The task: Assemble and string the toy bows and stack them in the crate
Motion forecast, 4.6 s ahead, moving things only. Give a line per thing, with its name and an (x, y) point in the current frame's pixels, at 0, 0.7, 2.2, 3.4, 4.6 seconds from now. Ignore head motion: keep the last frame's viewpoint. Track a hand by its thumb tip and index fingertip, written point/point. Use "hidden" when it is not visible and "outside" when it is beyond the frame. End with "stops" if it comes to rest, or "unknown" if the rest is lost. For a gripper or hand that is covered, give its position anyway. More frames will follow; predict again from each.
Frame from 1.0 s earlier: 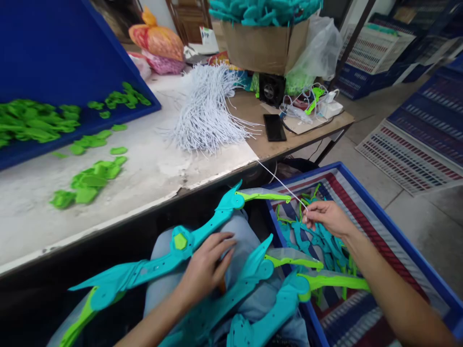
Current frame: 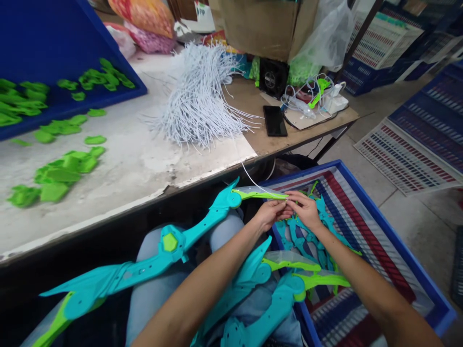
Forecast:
teal and green toy bow: (171, 245) (172, 248) (165, 260) (86, 338) outside
white bowstring: (257, 186) (164, 258) (118, 290) outside (68, 334)
left hand: (288, 203)/(290, 206) outside outside outside unknown
right hand: (288, 201)/(284, 201) (291, 210)/(294, 190) (169, 261)/(158, 252) outside outside

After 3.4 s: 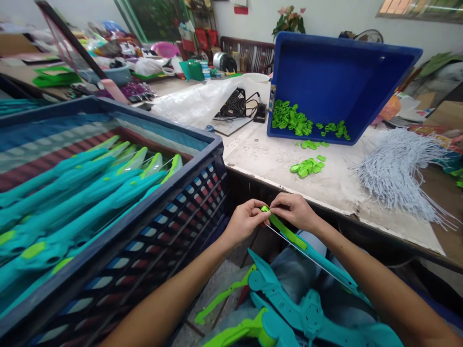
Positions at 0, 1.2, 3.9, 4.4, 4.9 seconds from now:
teal and green toy bow: (322, 262) (339, 273) outside (43, 268) (1, 331)
teal and green toy bow: (311, 313) (311, 313) (311, 313) (311, 313) (316, 282)
white bowstring: (311, 259) (352, 263) hidden hidden hidden
left hand: (273, 213)/(268, 209) (271, 199)/(268, 201) outside outside/(11, 284) (200, 287)/(208, 252)

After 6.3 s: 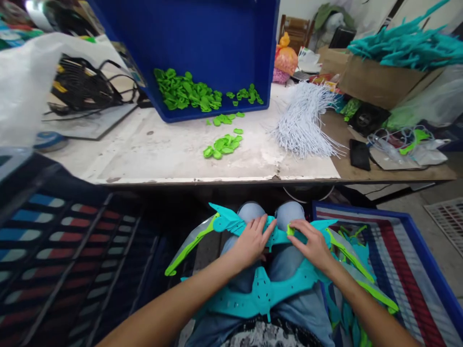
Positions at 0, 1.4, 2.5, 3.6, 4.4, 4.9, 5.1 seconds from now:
teal and green toy bow: (271, 231) (279, 225) (265, 226) (268, 227) (269, 229) stops
small green plastic cap: (290, 231) (281, 234) hidden hidden hidden hidden hidden
small green plastic cap: hidden hidden (267, 161) (268, 228) (269, 229) (271, 223) (271, 223)
small green plastic cap: hidden hidden (246, 144) (246, 144) (246, 144) (251, 156) (275, 198)
left hand: (264, 249)/(275, 221) (283, 232)/(279, 220) (269, 239)/(270, 214) (272, 217)/(273, 216) (268, 222)/(268, 209) (259, 326)/(260, 264) (262, 322)/(261, 263)
right hand: (290, 235)/(288, 228) (279, 236)/(279, 216) (270, 159)/(269, 163) (268, 231)/(264, 228) (261, 171)/(258, 170) (246, 162)/(246, 156) (273, 204)/(275, 198)

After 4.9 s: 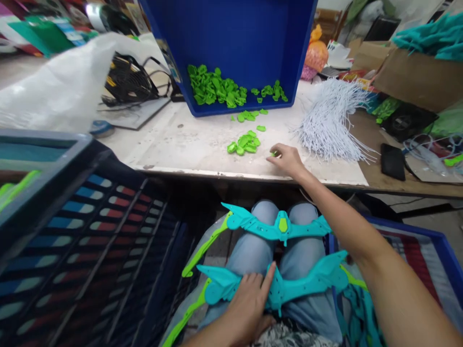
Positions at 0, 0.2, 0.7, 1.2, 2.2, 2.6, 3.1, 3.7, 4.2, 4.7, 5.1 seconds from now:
teal and green toy bow: (273, 289) (277, 287) (283, 253) (288, 257) (289, 258) (291, 267) (291, 268) (289, 269) (292, 275) (282, 278) (284, 276)
small green plastic cap: (274, 154) (297, 200) (293, 268) (296, 273) (323, 298) (324, 298) (298, 286) (290, 279) hidden hidden hidden
small green plastic cap: hidden hidden hidden hidden hidden hidden hidden hidden hidden (251, 148) (285, 166)
left hand: (270, 324)/(274, 264) (275, 322)/(275, 262) (288, 261)/(274, 260) (294, 261)/(278, 263) (294, 263)/(284, 264) (298, 271)/(286, 272) (297, 268)/(283, 269) (294, 277)/(278, 269) (282, 282)/(289, 267) (284, 301)/(290, 268) (282, 278)/(281, 250)
right hand: (268, 160)/(268, 154) (295, 206)/(297, 200) (295, 268)/(288, 265) (303, 273)/(292, 269) (324, 304)/(320, 293) (330, 301)/(324, 289) (303, 300)/(296, 286) (288, 280)/(291, 260) (297, 266)/(288, 250) (252, 152)/(253, 149) (283, 161)/(280, 161)

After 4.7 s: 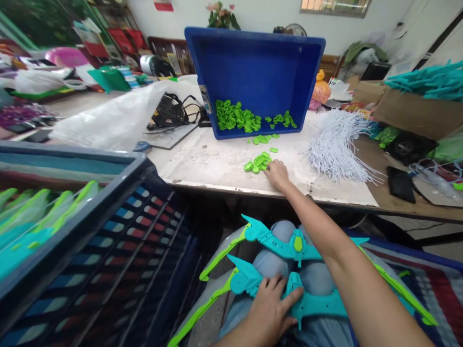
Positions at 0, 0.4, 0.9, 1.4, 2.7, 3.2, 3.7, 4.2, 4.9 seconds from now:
teal and green toy bow: (298, 247) (298, 247) (298, 247) (298, 247) (295, 244) (287, 246) stops
white bowstring: hidden hidden hidden hidden hidden (368, 165) (411, 266) (412, 269) (378, 259)
white bowstring: hidden hidden hidden hidden hidden (371, 164) (420, 266) (422, 270) (415, 267)
small green plastic cap: (265, 167) (296, 184) (297, 194) (300, 298) (284, 298) stops
left hand: (298, 326)/(304, 288) (296, 298)/(294, 269) (301, 289)/(300, 279) (307, 285)/(301, 289) (302, 255)/(300, 237) (293, 255)/(292, 235) (366, 329)/(365, 324) outside outside
right hand: (266, 170)/(267, 168) (294, 179)/(291, 179) (298, 201)/(294, 196) (306, 310)/(296, 300) (364, 175)/(362, 176) (370, 184)/(370, 183) outside outside outside

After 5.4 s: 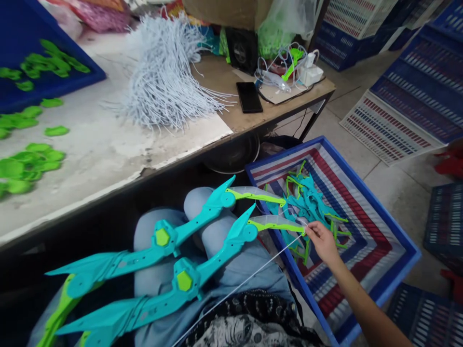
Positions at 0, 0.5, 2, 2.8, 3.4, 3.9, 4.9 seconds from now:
teal and green toy bow: (163, 239) (163, 239) (162, 241) (185, 218) (176, 224) (177, 226) (165, 245)
white bowstring: (249, 205) (233, 289) (233, 289) hidden hidden hidden hidden
white bowstring: (295, 216) (292, 198) (172, 250) (68, 336) (44, 312) (15, 332) outside
right hand: (304, 227)/(306, 229) (297, 204)/(298, 203) (279, 207)/(283, 189) (138, 254)/(111, 251) (133, 250)/(129, 245) (143, 250)/(133, 246) outside

